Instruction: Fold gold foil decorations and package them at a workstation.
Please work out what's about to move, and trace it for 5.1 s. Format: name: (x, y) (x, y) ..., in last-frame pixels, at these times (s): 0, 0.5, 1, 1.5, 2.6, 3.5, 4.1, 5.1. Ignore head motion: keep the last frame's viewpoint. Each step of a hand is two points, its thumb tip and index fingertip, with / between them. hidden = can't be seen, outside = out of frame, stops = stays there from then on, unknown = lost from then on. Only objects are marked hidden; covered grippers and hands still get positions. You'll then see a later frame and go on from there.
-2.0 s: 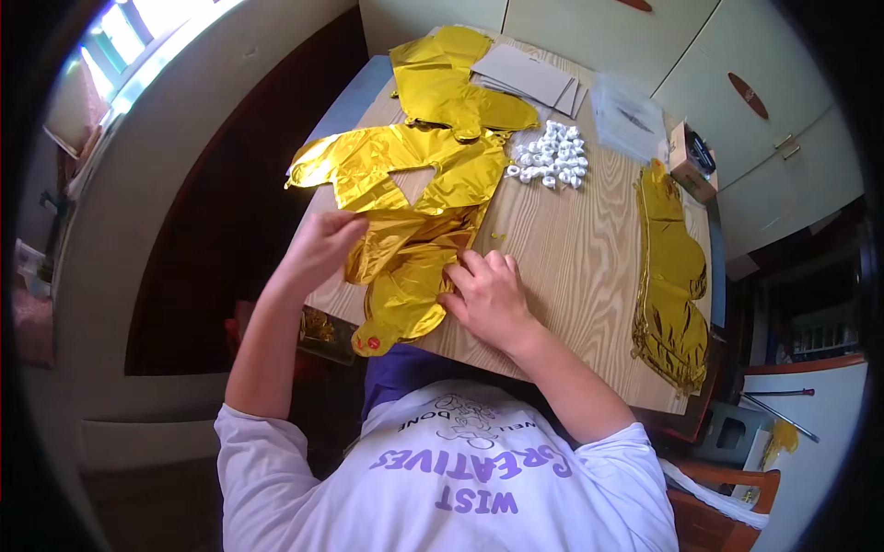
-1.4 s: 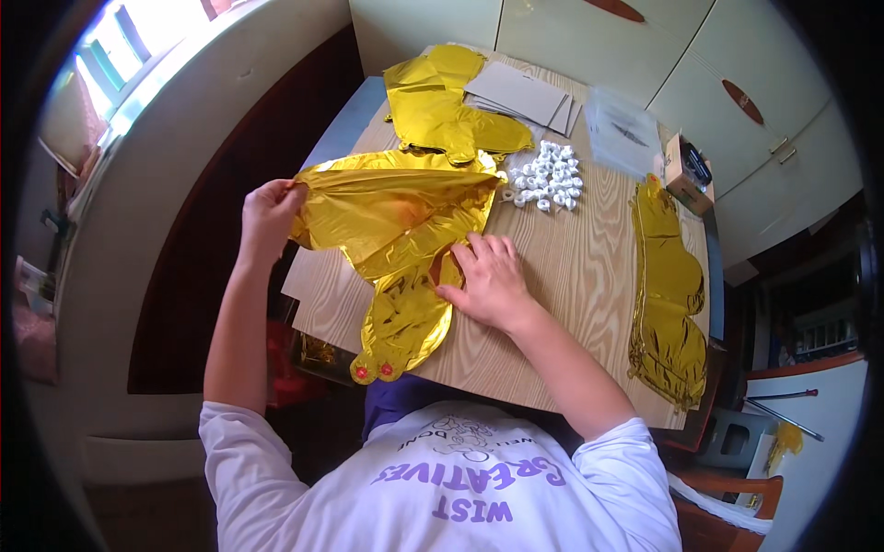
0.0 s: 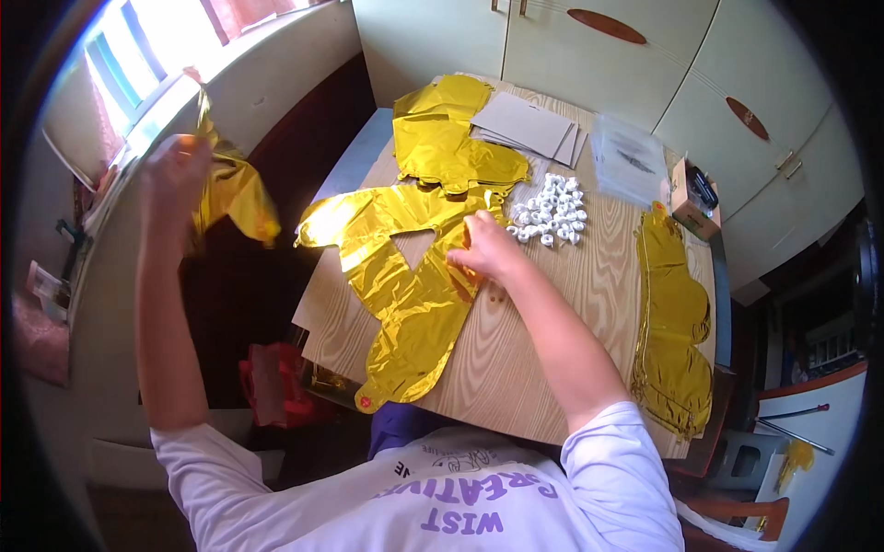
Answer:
gold foil letter A balloon: (229, 186) (505, 367) (591, 366) (579, 333) (583, 348) stops
gold foil letter B balloon: (673, 317) (673, 317) (673, 317) (673, 317) (652, 321) (674, 292) (781, 428) (583, 356)
left hand: (208, 144)/(209, 151) (548, 431)/(563, 392) (508, 373)/(523, 342) (557, 243)/(571, 228) (618, 284)/(624, 263) (659, 274)/(651, 245) (654, 259)/(643, 218) (520, 362)/(534, 304)
right hand: (448, 256)/(470, 221) (558, 334)/(562, 310) (578, 362)/(597, 326) (584, 333)/(597, 300) (640, 267)/(649, 273) (683, 271)/(678, 272) (796, 408)/(793, 396) (596, 297)/(595, 300)

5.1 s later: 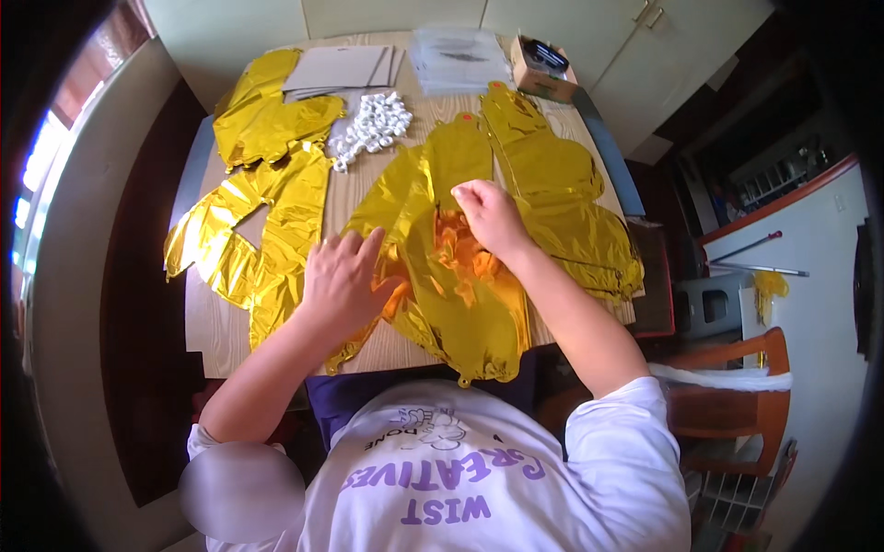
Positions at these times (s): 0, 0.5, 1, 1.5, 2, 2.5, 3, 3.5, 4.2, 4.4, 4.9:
gold foil letter B balloon: (449, 255) (451, 250) (455, 244) (452, 234) (454, 237) (424, 260) stops
left hand: (398, 289)/(389, 225) (414, 301)/(426, 249) (424, 307)/(431, 254) (435, 303)/(435, 251) (427, 282)/(431, 241) (280, 169)/(279, 158) (279, 152)/(270, 149) (270, 163)/(283, 149) (278, 146)/(268, 150) (275, 137)/(267, 142) (277, 149)/(265, 121)
right hand: (457, 195)/(461, 198) (510, 357)/(510, 328) (576, 324)/(584, 316) (491, 316)/(502, 278) (537, 313)/(528, 275) (346, 137)/(348, 133) (299, 153)/(296, 145) (297, 155)/(294, 147) (310, 130)/(313, 131) (288, 139)/(291, 132) (284, 168)/(299, 121)

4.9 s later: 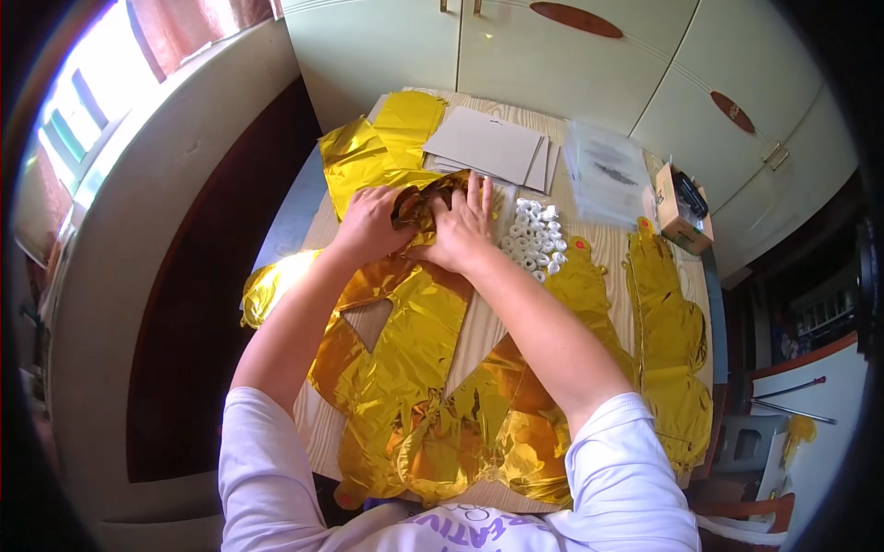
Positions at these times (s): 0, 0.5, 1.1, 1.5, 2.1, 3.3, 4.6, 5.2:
gold foil letter Y balloon: (401, 179) (404, 168) (255, 110) (206, 122) (468, 320) (550, 458) (552, 458) (576, 464)
left hand: (410, 225)/(403, 186) (383, 166)/(378, 167) (138, 90)/(147, 94) (110, 93)/(111, 94) (415, 392)/(430, 371) (491, 441)/(506, 412) (490, 439)/(516, 420) (527, 457)/(553, 439)
right hand: (413, 250)/(441, 199) (401, 230)/(407, 200) (397, 239)/(414, 203) (416, 227)/(424, 191) (578, 274)/(533, 253) (597, 470)/(606, 435) (581, 487)/(595, 466) (635, 474)/(636, 459)

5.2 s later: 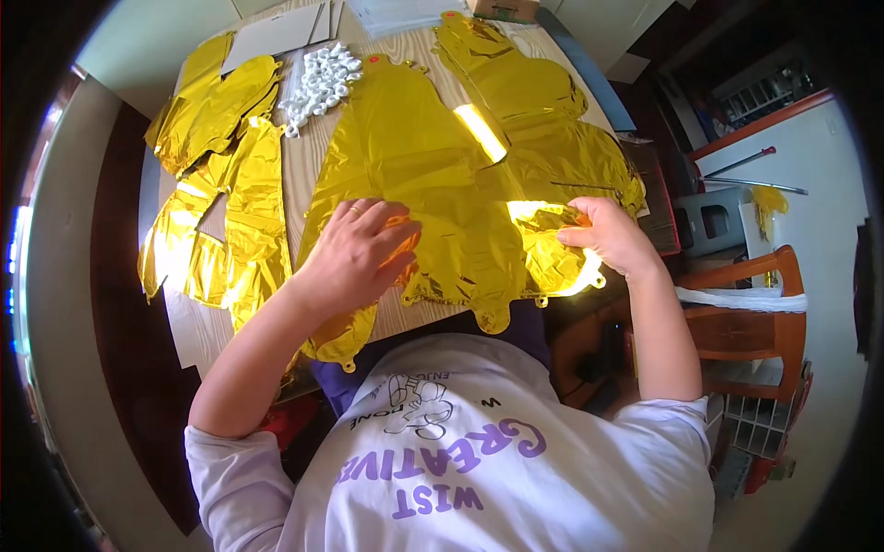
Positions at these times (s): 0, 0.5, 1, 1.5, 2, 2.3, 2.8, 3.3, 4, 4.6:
gold foil letter Y balloon: (449, 235) (465, 221) (470, 221) (456, 227) (460, 231) (456, 233) (454, 234) (457, 256) (464, 257) (446, 215)
left hand: (404, 257)/(416, 224) (425, 255)/(442, 219) (438, 258)/(454, 221) (434, 257)/(453, 220) (432, 257)/(452, 221) (424, 256)/(450, 221) (414, 257)/(449, 219) (459, 228)/(477, 199) (467, 241)/(489, 216) (425, 207)/(431, 174)
right hand: (558, 236)/(552, 222) (563, 239)/(563, 218) (567, 234)/(562, 214) (467, 275)/(462, 252) (511, 268)/(506, 224) (508, 273)/(499, 232) (503, 277)/(489, 233) (501, 281)/(488, 233) (508, 336)/(500, 282) (481, 150)/(501, 159)

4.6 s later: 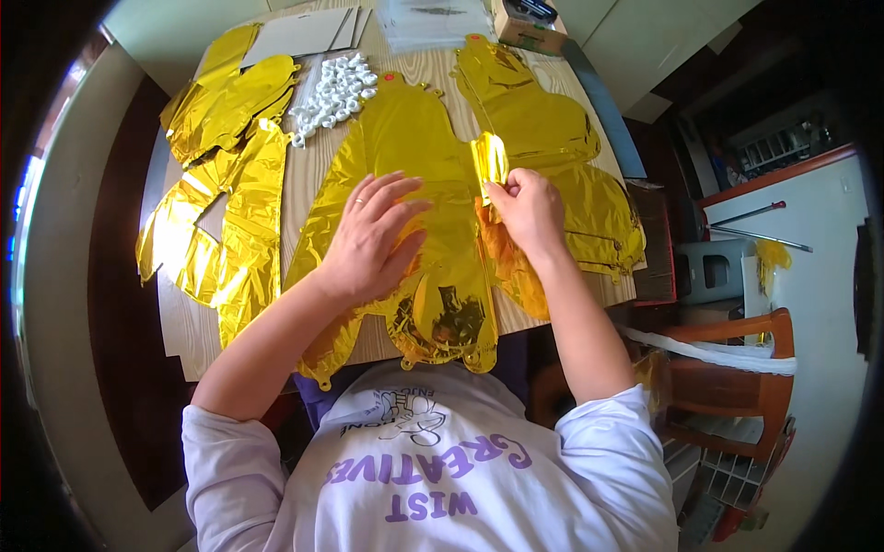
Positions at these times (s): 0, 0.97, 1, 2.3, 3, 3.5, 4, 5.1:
gold foil letter Y balloon: (439, 248) (429, 251) (429, 250) (406, 254) (439, 255) (433, 255) (420, 262) (405, 263)
left hand: (418, 240)/(429, 207) (447, 185)/(460, 159) (450, 183)/(463, 157) (362, 208)/(362, 174) (431, 273)/(434, 202) (429, 273)/(434, 202) (393, 233)/(415, 200) (447, 196)/(456, 167)
right hand: (484, 186)/(504, 197) (473, 202)/(461, 174) (474, 202)/(461, 174) (463, 212)/(455, 182) (519, 237)/(540, 222) (549, 318)/(559, 329) (479, 245)/(482, 216) (465, 331)/(466, 268)

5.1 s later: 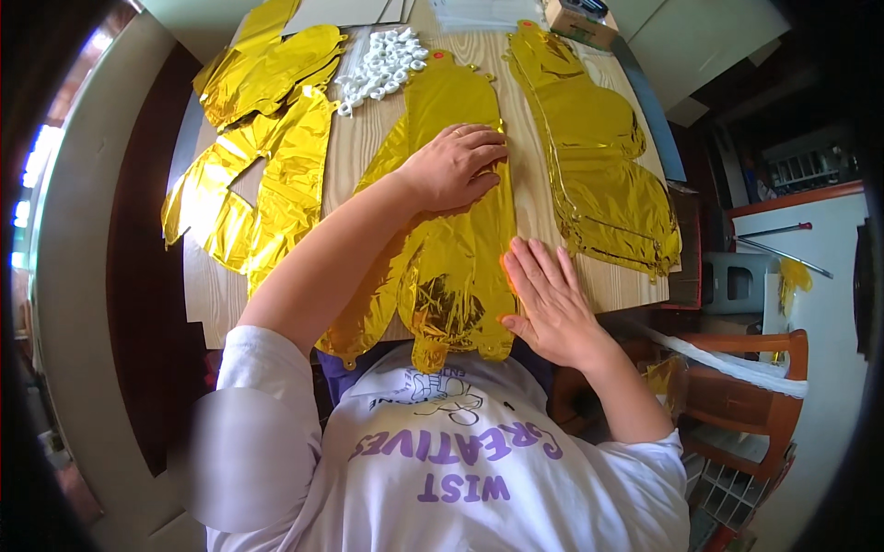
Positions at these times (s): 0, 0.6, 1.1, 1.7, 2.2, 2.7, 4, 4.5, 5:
gold foil letter B balloon: (456, 103) (456, 103) (456, 103) (454, 123) stops
gold foil letter Y balloon: (449, 241) (439, 244) (437, 252) (470, 246) (469, 237) (470, 236) (477, 249) (476, 241) (472, 240)
left hand: (495, 177)/(506, 149) (387, 346)/(374, 360) (404, 351)/(400, 342) (427, 271)/(437, 233) (422, 257)/(438, 216) (419, 248)/(429, 208) (436, 260)/(440, 203) (439, 261)/(444, 205) (431, 246)/(428, 187)
right hand: (503, 315)/(511, 251) (499, 271)/(500, 224) (506, 272)/(505, 226) (506, 273)/(502, 227) (446, 323)/(442, 294) (435, 317)/(430, 280) (526, 275)/(521, 245) (473, 308)/(463, 276) (450, 328)/(438, 297)

